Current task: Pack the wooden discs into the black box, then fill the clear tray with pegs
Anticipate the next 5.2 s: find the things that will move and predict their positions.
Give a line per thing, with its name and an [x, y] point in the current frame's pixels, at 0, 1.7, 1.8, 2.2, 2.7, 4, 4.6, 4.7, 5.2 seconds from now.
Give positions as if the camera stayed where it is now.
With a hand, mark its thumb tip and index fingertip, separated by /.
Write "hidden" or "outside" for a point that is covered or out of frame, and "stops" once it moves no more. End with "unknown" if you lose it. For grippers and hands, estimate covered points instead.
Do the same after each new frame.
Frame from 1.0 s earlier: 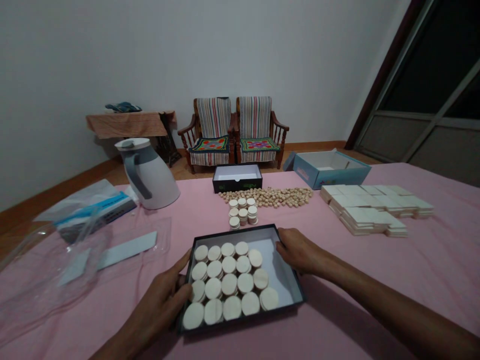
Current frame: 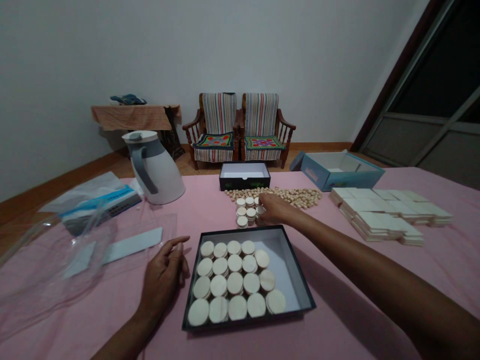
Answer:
stack of wooden discs: [260, 211] hidden [260, 209] [268, 240] [264, 246] [265, 245] [264, 244] [264, 244] [260, 244]
left hand: [184, 245]/[189, 239] [191, 247]/[194, 244] [191, 247]/[194, 244] [191, 246]/[195, 244] [193, 248]/[196, 245] [194, 249]/[198, 247] [195, 249]/[199, 248] stops

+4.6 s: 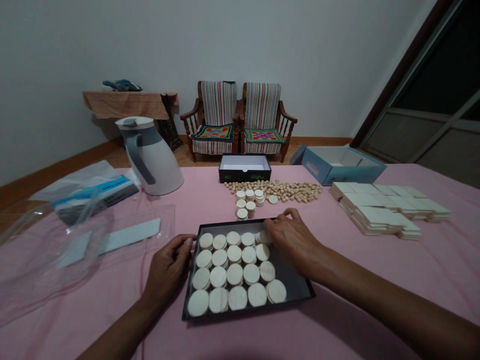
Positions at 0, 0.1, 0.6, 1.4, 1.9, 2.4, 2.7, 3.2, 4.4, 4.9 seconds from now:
single wooden disc: [273, 199] [273, 199] [273, 199] [273, 199] [273, 199] [270, 196] [267, 192] [259, 191] [274, 205] [279, 229]
short stack of wooden discs: [259, 194] [259, 194] [259, 194] [259, 194] [259, 194] [259, 194] [259, 194] [258, 193] [273, 208] [279, 233]
left hand: [194, 241]/[198, 240] [194, 241]/[198, 240] [195, 242]/[199, 242] [200, 248]/[199, 230] stops
right hand: [277, 240]/[269, 235] [276, 238]/[268, 236] [278, 247]/[263, 237] [269, 253]/[260, 245] [288, 217]/[277, 210] [273, 200]/[271, 202] [270, 196]/[265, 191] [260, 199]/[256, 192] [277, 214]/[270, 210] [284, 259]/[277, 253]

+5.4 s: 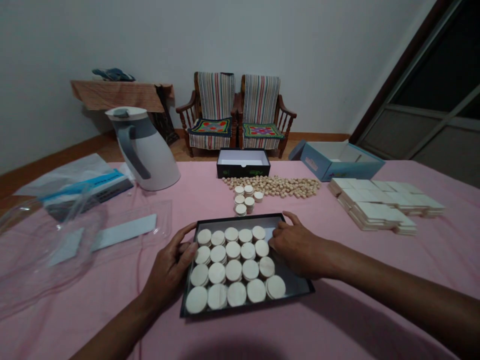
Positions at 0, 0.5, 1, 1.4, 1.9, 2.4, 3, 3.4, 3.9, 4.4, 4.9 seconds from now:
single wooden disc: [285, 253] [292, 286] [291, 286] [291, 286] [291, 286] [291, 286] [291, 286] [291, 286] [291, 286] hidden hidden
short stack of wooden discs: [285, 257] [292, 289] [291, 289] [291, 289] [291, 289] [291, 289] [291, 289] [291, 289] [291, 289] hidden hidden
short stack of wooden discs: [259, 196] [259, 196] [259, 196] [257, 197] [257, 198] [257, 198] [257, 199] [259, 201] [285, 247] [291, 276] [293, 282]
right hand: [290, 260]/[282, 258] [305, 267]/[291, 275] [270, 195]/[263, 191] [255, 199]/[255, 193] [253, 205]/[254, 199] [254, 203]/[255, 199] [258, 207]/[257, 202] [262, 204]/[262, 202] [295, 253]/[285, 249] [308, 286]/[294, 286] [307, 279]/[298, 283]

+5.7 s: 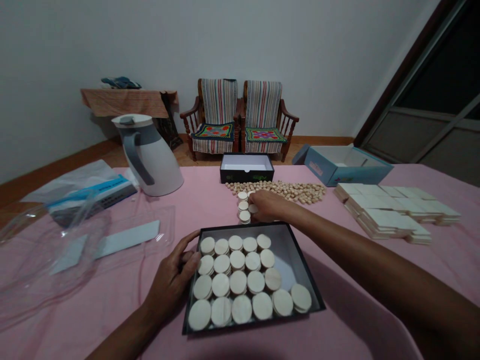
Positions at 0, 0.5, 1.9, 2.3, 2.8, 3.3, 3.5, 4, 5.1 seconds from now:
short stack of wooden discs: [253, 208] [252, 209] [282, 262] [288, 276] [289, 277] [289, 277] [289, 277] [289, 277] hidden
short stack of wooden discs: hidden hidden [254, 215] [254, 215] [254, 215] [252, 213] [252, 214] [254, 208] [291, 275]
right hand: [254, 220]/[253, 210] [254, 218]/[252, 211] [297, 267]/[290, 264] [305, 275]/[294, 275] [278, 217]/[268, 216] [254, 219]/[253, 214] [254, 219]/[251, 212] [258, 219]/[256, 211] [310, 278]/[294, 280]

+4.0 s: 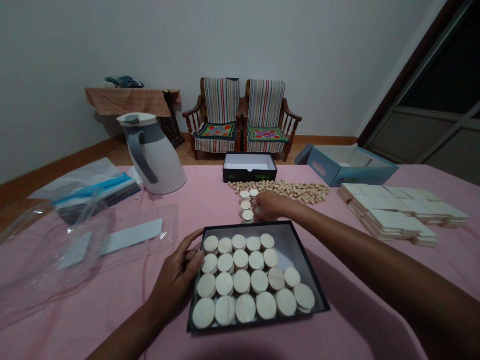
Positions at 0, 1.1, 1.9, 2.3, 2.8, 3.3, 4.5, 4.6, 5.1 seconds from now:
short stack of wooden discs: [257, 207] [295, 275] stops
short stack of wooden discs: [254, 194] [254, 194] [254, 194] [254, 194] [254, 194] [254, 194] [253, 195] [253, 195] [266, 196]
left hand: [204, 251]/[203, 231] [205, 251]/[203, 233] [206, 250]/[205, 232] [205, 251]/[204, 232] [203, 249]/[201, 230] [202, 248]/[200, 230] [194, 242]/[196, 232] stops
right hand: [261, 218]/[259, 211] [314, 278]/[298, 280] [312, 230]/[300, 223] [308, 242]/[290, 229] [302, 232]/[280, 226] [301, 235]/[282, 224] [253, 202]/[252, 198] [254, 202]/[253, 199] [270, 203]/[265, 197]

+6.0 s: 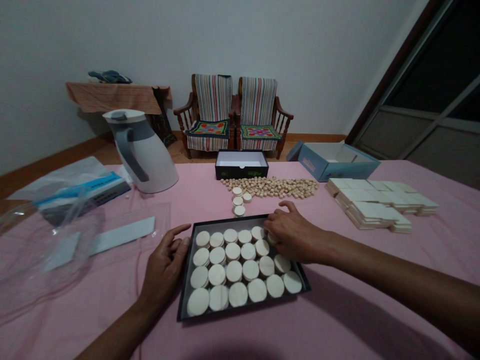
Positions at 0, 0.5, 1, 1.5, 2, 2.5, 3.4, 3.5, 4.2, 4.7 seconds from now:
short stack of wooden discs: [272, 238] [272, 243] [273, 246] stops
short stack of wooden discs: [247, 197] [247, 197] [247, 197] [247, 197] [246, 196] [246, 199] [268, 213] [271, 220] [267, 234] [267, 234]
right hand: [281, 242]/[273, 239] [281, 246]/[271, 241] [283, 245]/[277, 246] [279, 218]/[271, 224] [246, 198]/[247, 194] [244, 202]/[245, 200] [274, 217]/[267, 214] [278, 225]/[270, 220] [269, 236]/[267, 237] [275, 237]/[267, 237]

